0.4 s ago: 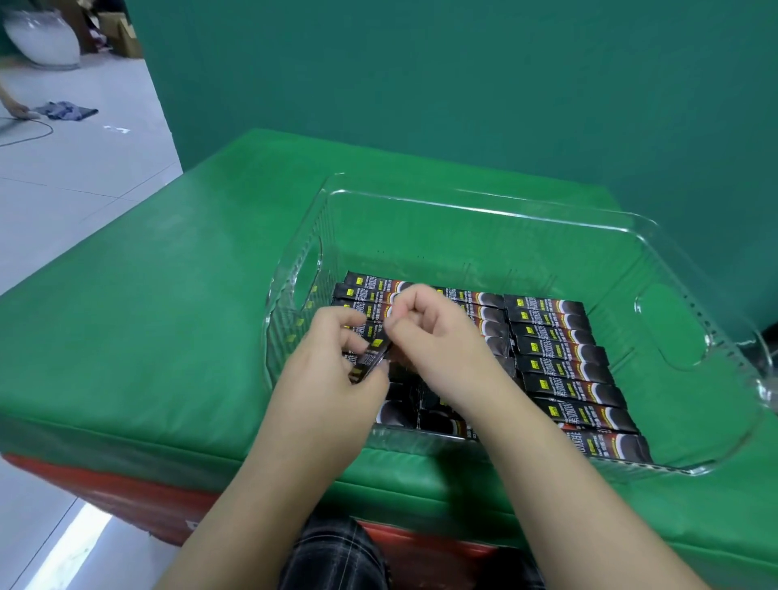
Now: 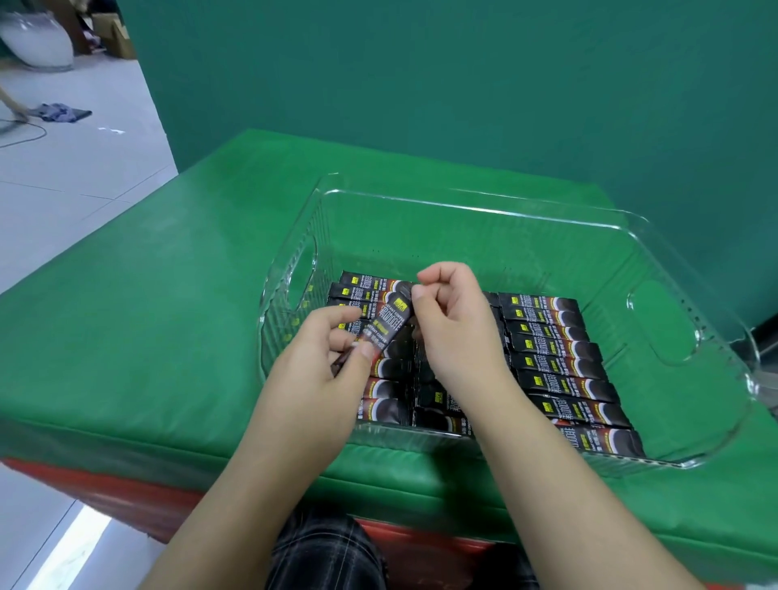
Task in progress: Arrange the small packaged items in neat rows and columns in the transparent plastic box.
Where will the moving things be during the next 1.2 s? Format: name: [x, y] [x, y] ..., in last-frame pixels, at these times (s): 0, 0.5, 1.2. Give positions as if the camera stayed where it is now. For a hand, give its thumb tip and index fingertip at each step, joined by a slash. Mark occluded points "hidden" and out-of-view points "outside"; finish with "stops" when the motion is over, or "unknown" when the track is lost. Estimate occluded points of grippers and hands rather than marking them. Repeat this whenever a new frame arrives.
black coffee stick sachet: [382, 328] [374, 323] [411, 302]
left hand: [369, 339]/[368, 316] [349, 335]/[353, 306] [213, 303]/[215, 267]
right hand: [415, 283]/[416, 282] [401, 282]/[403, 305] [421, 297]/[416, 295]

